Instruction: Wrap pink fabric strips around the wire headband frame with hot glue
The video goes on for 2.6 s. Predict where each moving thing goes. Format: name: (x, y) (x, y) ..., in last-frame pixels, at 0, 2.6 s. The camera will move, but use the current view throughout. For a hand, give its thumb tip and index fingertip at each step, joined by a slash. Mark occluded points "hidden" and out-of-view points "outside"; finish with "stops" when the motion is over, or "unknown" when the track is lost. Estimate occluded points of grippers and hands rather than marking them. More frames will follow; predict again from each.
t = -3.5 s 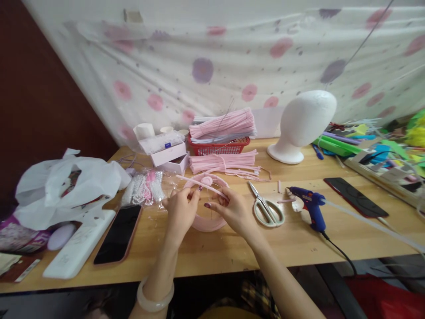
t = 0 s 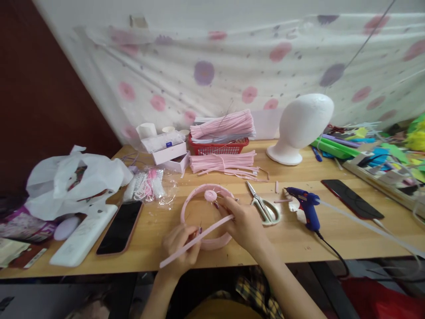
pink fuzzy strip: (203, 236) (302, 197)
left hand: (196, 231)/(199, 234) (172, 207)/(169, 198)
right hand: (220, 205)/(216, 208) (239, 183)/(228, 184)

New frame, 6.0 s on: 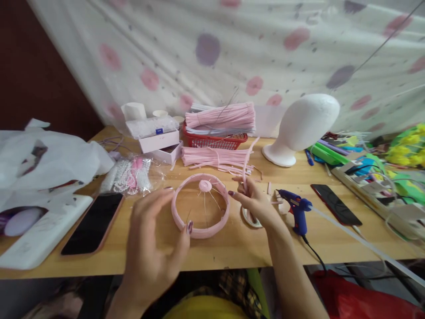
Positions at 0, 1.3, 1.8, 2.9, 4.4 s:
pink ring frame with wire spokes: (201, 206) (204, 212) (205, 197) stops
pink fuzzy strip: (246, 170) (273, 183) (264, 203) (204, 229) (227, 220)
right hand: (230, 190)/(234, 182) (280, 199)/(266, 200) (276, 227)/(266, 219) (209, 240)/(195, 227) (243, 225)/(240, 227)

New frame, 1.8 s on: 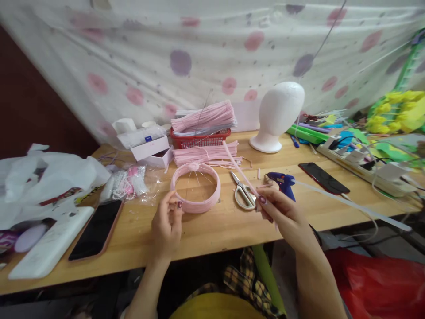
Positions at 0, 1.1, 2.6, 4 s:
pink fuzzy strip: (247, 182) (200, 218) (223, 206) (220, 205)
left hand: (179, 202)/(177, 192) (189, 208)/(183, 209) (197, 206)/(201, 197) (184, 208)/(186, 211)
right hand: (260, 199)/(251, 196) (201, 223)/(189, 214) (233, 207)/(231, 209) (238, 190)/(227, 199)

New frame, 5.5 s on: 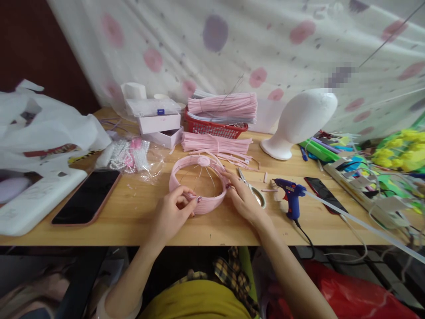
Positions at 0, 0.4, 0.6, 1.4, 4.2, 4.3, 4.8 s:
pink ring frame with wire spokes: (199, 184) (199, 183) (199, 184) (198, 183) (188, 184) (188, 184) (197, 183)
pink fuzzy strip: (223, 191) (224, 186) (227, 171) (250, 179) stops
blue hot glue gun: (291, 194) (291, 194) (291, 194) (291, 193) hidden (222, 215) (223, 215)
left hand: (197, 199)/(194, 199) (195, 198)/(195, 197) (195, 198)/(195, 194) (190, 199)/(189, 188) (224, 236)/(227, 225) (183, 206)/(191, 195) (175, 197)/(187, 183)
right hand: (230, 189)/(219, 172) (228, 189)/(221, 174) (230, 187)/(224, 175) (284, 198)/(289, 203) unknown

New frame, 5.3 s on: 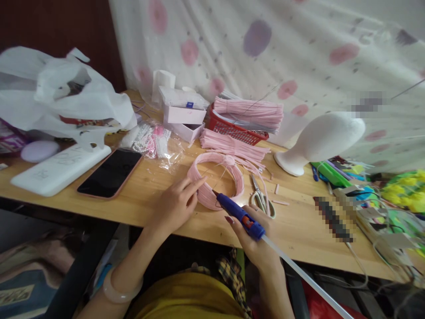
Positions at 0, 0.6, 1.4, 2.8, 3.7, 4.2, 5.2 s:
blue hot glue gun: (240, 216) (240, 216) (240, 217) (309, 221) (266, 223) (265, 224) (316, 207)
right hand: (227, 215)/(240, 228) (227, 216)/(239, 226) (227, 217)/(239, 229) (294, 212)/(284, 221) (249, 224)/(262, 233) (248, 222)/(261, 233) (308, 195)/(296, 202)

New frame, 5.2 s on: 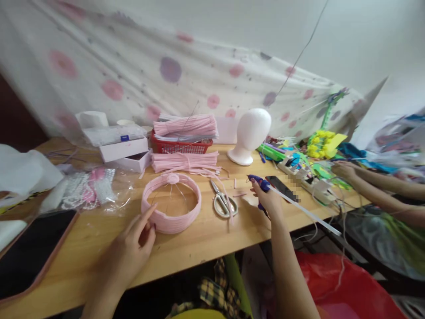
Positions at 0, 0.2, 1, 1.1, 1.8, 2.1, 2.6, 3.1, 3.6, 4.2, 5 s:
pink fuzzy strip: (226, 197) (226, 197) (227, 198) (227, 198) (233, 224) (217, 208) (205, 213) (200, 214) (200, 214) (200, 214) (198, 211)
left hand: (151, 225)/(157, 207) (151, 225)/(157, 208) (152, 226)/(157, 207) (151, 226)/(157, 207) (151, 227)/(157, 204) (150, 228)/(156, 204) (151, 229)/(157, 205) (151, 228)/(156, 205) (150, 230)/(163, 214) (154, 233)/(169, 216) (154, 232)/(170, 214)
right hand: (253, 180)/(251, 189) (258, 185)/(259, 198) (215, 176)/(218, 172) (214, 176)/(217, 173) (217, 186)/(214, 197) (213, 207)/(210, 210) (193, 217)/(193, 219) (186, 214)/(187, 219) (186, 215)/(187, 220) (186, 215)/(186, 221) (201, 210)/(204, 212)

